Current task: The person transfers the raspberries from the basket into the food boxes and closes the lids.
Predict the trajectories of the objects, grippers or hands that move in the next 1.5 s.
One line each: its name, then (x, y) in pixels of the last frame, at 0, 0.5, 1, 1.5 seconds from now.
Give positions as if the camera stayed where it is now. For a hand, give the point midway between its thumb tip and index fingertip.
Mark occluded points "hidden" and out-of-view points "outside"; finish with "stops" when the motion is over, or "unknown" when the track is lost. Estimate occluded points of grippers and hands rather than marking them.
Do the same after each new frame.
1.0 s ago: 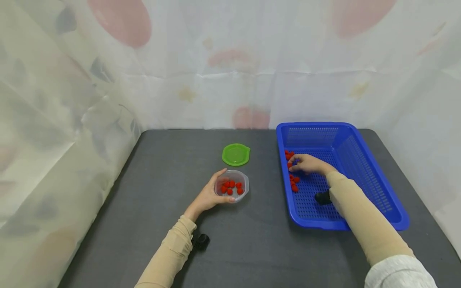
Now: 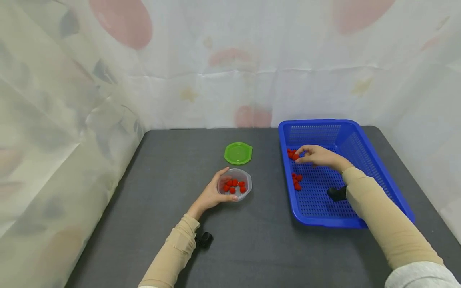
red raspberry: (296, 157) (295, 150) (282, 142) (256, 145)
right hand: (292, 160) (290, 153) (278, 145) (251, 147)

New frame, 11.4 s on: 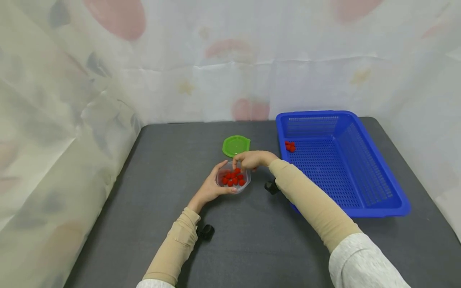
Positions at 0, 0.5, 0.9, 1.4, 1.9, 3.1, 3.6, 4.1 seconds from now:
right hand: (233, 171) (231, 171) (230, 171) (229, 165) (246, 150) (290, 159) (287, 167) (289, 169)

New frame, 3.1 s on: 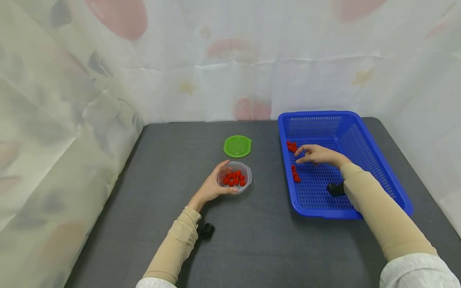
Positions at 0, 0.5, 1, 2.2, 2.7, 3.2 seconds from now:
red raspberry: (294, 168) (294, 168) (294, 168) (296, 150) (286, 144) (267, 139)
right hand: (292, 159) (289, 167) (290, 169) (292, 152) (282, 144) (262, 139)

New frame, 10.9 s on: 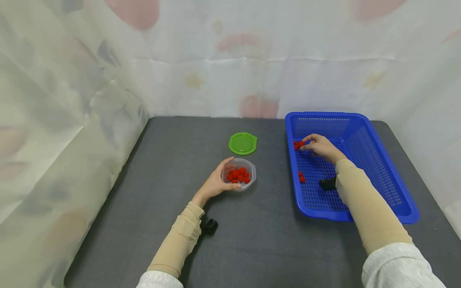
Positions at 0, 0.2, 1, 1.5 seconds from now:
red raspberry: (301, 144) (303, 142) (295, 130) (275, 130)
right hand: (298, 145) (300, 142) (290, 131) (270, 130)

